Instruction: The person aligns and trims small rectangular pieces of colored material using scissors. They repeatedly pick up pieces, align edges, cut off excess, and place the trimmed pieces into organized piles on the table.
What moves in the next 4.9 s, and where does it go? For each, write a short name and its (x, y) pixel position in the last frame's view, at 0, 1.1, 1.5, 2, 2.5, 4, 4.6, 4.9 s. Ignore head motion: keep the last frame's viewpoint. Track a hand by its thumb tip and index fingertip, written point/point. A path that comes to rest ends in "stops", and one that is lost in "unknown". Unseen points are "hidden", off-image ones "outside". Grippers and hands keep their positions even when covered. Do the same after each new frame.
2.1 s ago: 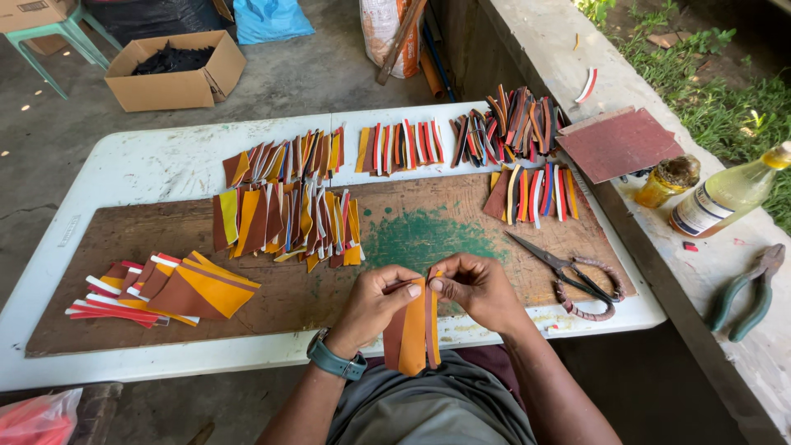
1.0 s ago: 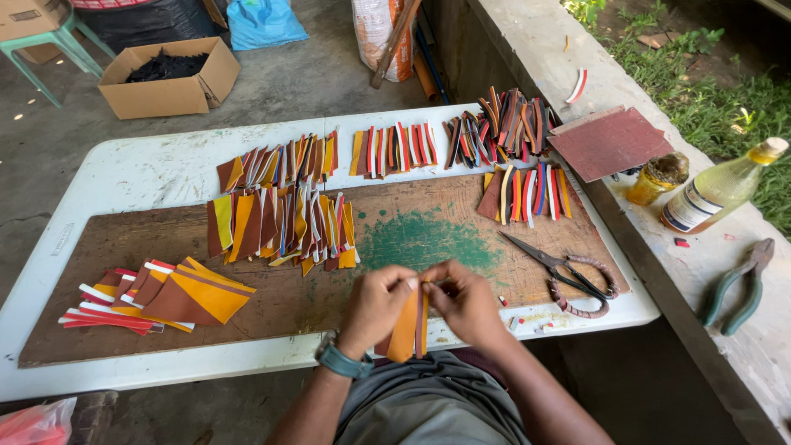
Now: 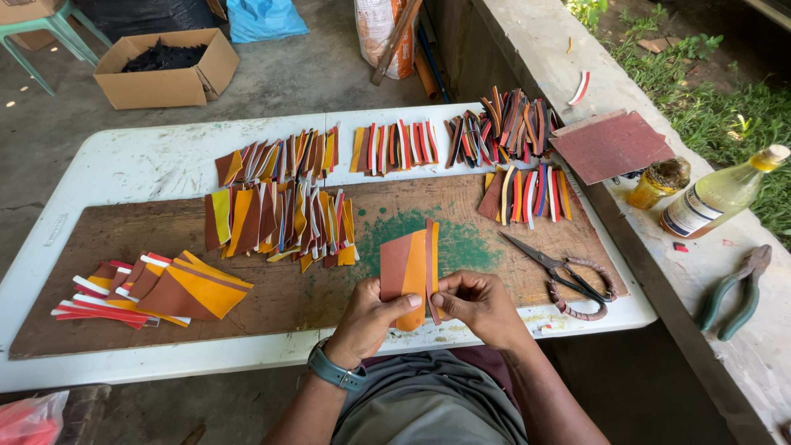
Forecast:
left hand: (417, 299)/(422, 284) (421, 307)/(418, 271) (422, 297)/(422, 280) (422, 308)/(424, 271) (426, 302)/(416, 262) (416, 299)/(409, 276) (420, 311)/(417, 270) (420, 312)/(418, 266)
right hand: (438, 299)/(434, 295) (440, 304)/(437, 300) (442, 292)/(438, 293) (441, 307)/(442, 318) (437, 301)/(443, 310) (429, 304)/(435, 310) (435, 304)/(440, 313) (435, 306)/(441, 314)

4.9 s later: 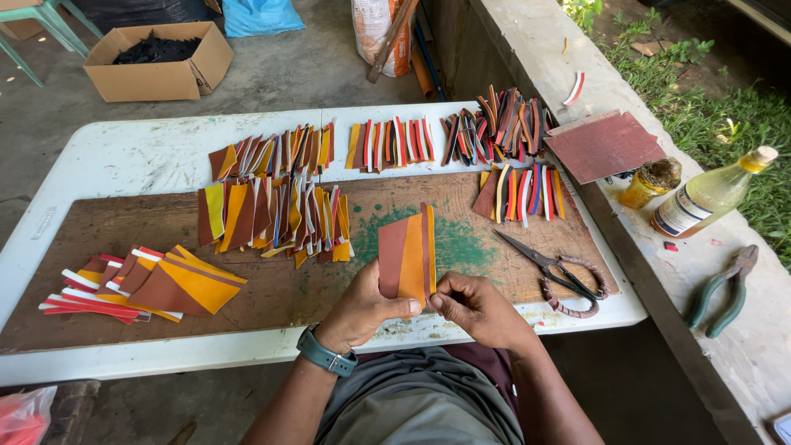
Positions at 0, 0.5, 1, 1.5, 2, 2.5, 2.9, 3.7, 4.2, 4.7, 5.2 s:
brown and yellow panel with thin brown stripe: (408, 260) (399, 255) (412, 257) (407, 252) (409, 265) (412, 305) (418, 299) (418, 305) (418, 305) (419, 304) (416, 298)
left hand: (417, 306)/(416, 261) (421, 291)/(413, 264) (420, 300)/(422, 269) (422, 292)/(421, 274) (419, 291)/(420, 281) (417, 269)/(421, 263) (416, 269)/(414, 260) (418, 287)/(408, 261) stops
right hand: (432, 301)/(438, 309) (430, 290)/(436, 298) (439, 296)/(437, 310) (431, 293)/(440, 295) (431, 285)/(434, 298) (434, 264)/(431, 269) (439, 265)/(443, 259) (423, 269)/(425, 264) (421, 269)/(421, 266) (423, 271)/(424, 265) (442, 288)/(435, 283)

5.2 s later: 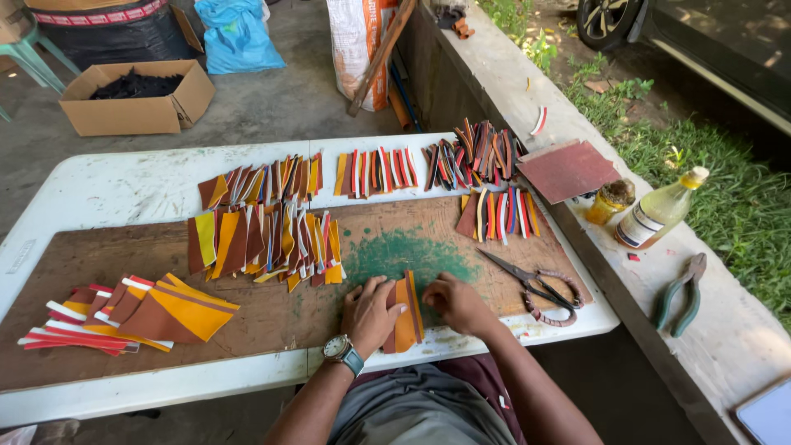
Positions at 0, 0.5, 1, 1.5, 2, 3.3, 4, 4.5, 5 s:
brown and yellow panel with thin brown stripe: (404, 314) (402, 317) (400, 318) (414, 323) (448, 345) (448, 300) stops
scissors with wrapped handles: (531, 284) (531, 284) (531, 284) (531, 284) (531, 284) (476, 310) (473, 314) (468, 316) (468, 319)
left hand: (404, 303)/(392, 278) (403, 304)/(389, 279) (400, 303)/(390, 282) (403, 299)/(396, 283) (449, 319)/(460, 316) (467, 264)/(459, 267) (464, 265)/(458, 269) stops
right hand: (429, 302)/(422, 298) (414, 306)/(410, 278) (410, 298)/(406, 268) (427, 299)/(434, 274) (455, 304)/(449, 293) (451, 320)/(448, 306) (454, 320)/(452, 322) (452, 325)/(451, 326) (449, 324)/(446, 328)

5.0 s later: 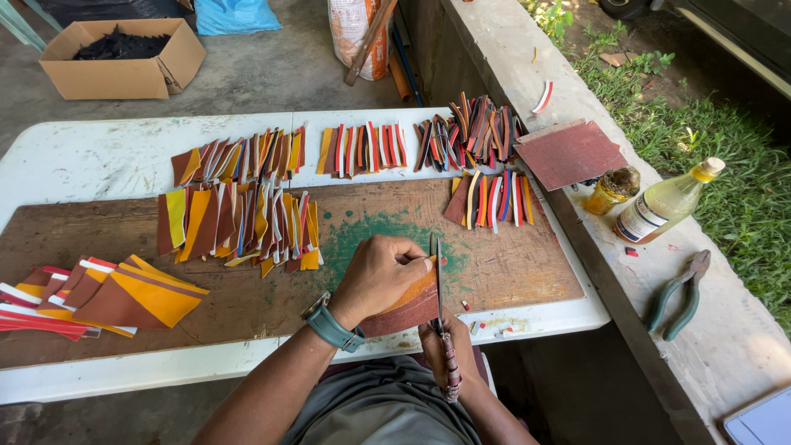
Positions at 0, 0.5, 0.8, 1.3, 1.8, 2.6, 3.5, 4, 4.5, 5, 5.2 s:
brown and yellow panel with thin brown stripe: (408, 305) (394, 287) (355, 318) (349, 345) (233, 284) (179, 291) (175, 296) stops
scissors with wrapped handles: (442, 316) (450, 297) (502, 272) (516, 280) stops
brown and yellow panel with black and tan strip: (459, 200) (459, 200) (459, 200) (459, 200) (459, 200) (459, 200) (466, 204) (437, 214) (412, 234) (422, 270) (444, 259)
left hand: (429, 261)/(423, 263) (406, 235)/(417, 244) (346, 231)/(431, 250) (350, 256)/(415, 287) (214, 291)/(216, 282) (173, 257)/(126, 237) (480, 203)/(464, 195) (440, 198)/(436, 200) (406, 224)/(409, 226) (398, 257)/(391, 256) (360, 251)/(356, 285)
right hand: (421, 321)/(418, 325) (438, 310)/(448, 318) (503, 298)/(521, 273) (377, 311)/(377, 294) (339, 361)/(345, 355) (463, 321)/(470, 316) (487, 232)/(492, 204) (488, 232)/(492, 206) (488, 230)/(495, 192) (438, 256)/(442, 237) (463, 252)/(473, 237)

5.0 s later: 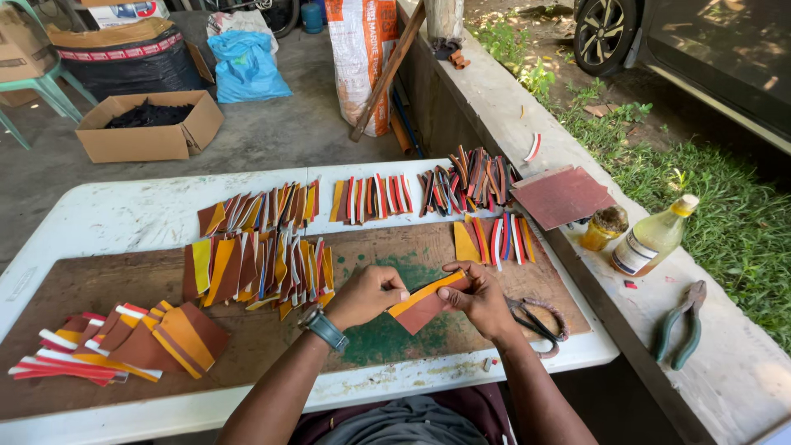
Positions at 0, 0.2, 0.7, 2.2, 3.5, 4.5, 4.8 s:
brown and yellow panel with black and tan strip: (429, 303) (449, 292) (412, 310) (387, 339) (377, 318) (388, 346) (393, 348)
left hand: (406, 291)/(400, 290) (371, 285)/(367, 318) (396, 303)/(397, 304) (382, 322)/(386, 307) (380, 295)/(377, 283) (395, 307)/(400, 300) (399, 307)/(405, 306)
right hand: (444, 289)/(447, 271) (468, 285)/(477, 271) (447, 302)/(434, 295) (406, 310)/(407, 308) (398, 352)/(389, 336) (409, 304)/(406, 298) (418, 305)/(411, 302)

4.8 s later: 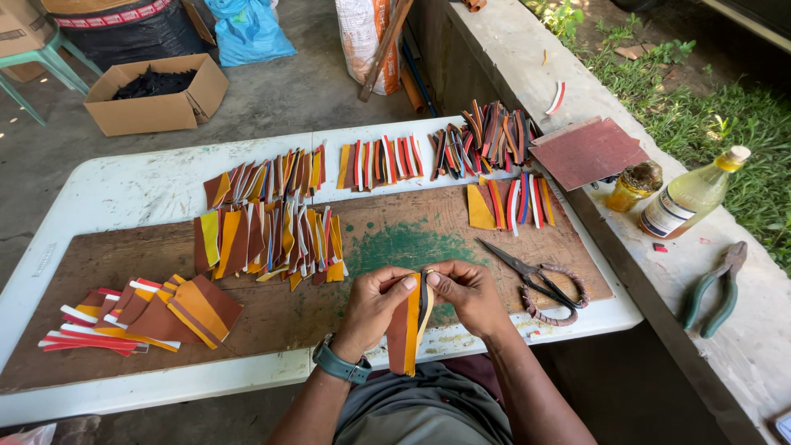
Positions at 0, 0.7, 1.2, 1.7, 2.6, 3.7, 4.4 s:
brown and yellow panel with black and tan strip: (409, 321) (411, 314) (414, 315) (413, 317) (414, 318) (411, 308) (403, 300)
left hand: (413, 281)/(419, 279) (414, 286)/(419, 274) (414, 283)/(415, 264) (411, 280)/(399, 258) (415, 296)/(414, 273) (409, 301)/(405, 273) (408, 312)/(405, 268)
right hand: (433, 278)/(426, 275) (433, 294)/(425, 280) (435, 283)/(430, 291) (425, 283)/(426, 291) (433, 296)/(426, 293) (424, 302)/(426, 310) (423, 318)/(443, 327)

